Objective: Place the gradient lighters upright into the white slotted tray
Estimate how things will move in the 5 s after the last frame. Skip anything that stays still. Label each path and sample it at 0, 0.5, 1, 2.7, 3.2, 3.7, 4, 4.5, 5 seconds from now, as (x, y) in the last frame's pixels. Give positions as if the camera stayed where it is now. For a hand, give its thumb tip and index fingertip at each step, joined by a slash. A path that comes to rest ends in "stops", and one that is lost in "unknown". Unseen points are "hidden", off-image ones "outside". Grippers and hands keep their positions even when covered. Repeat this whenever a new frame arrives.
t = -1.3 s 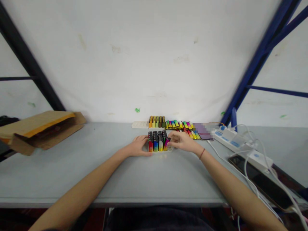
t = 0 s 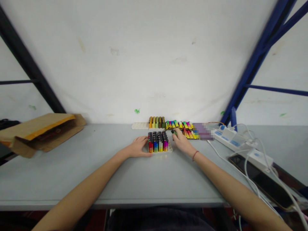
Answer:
green gradient lighter: (174, 133) (177, 135) (178, 136) (179, 135) (173, 134) (168, 137) stops
red-yellow gradient lighter: hidden hidden hidden hidden hidden (187, 134) (185, 130) (182, 127) (176, 137)
right hand: (173, 135)/(171, 133) (176, 128)/(176, 137) (178, 130)/(178, 138) (180, 130)/(179, 138) (174, 129)/(172, 130) (170, 132)/(168, 134) (183, 130)/(185, 130) (182, 129)/(182, 131) (173, 131)/(175, 134)

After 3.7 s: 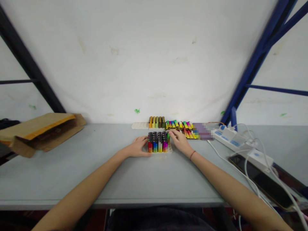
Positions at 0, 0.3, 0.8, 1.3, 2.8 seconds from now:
red-yellow gradient lighter: (187, 134) (185, 130) (182, 127) (176, 137) (185, 134)
right hand: (170, 132)/(168, 133) (183, 130)/(185, 130) (182, 128)/(182, 130) (173, 131)/(175, 134) (186, 129)/(183, 136)

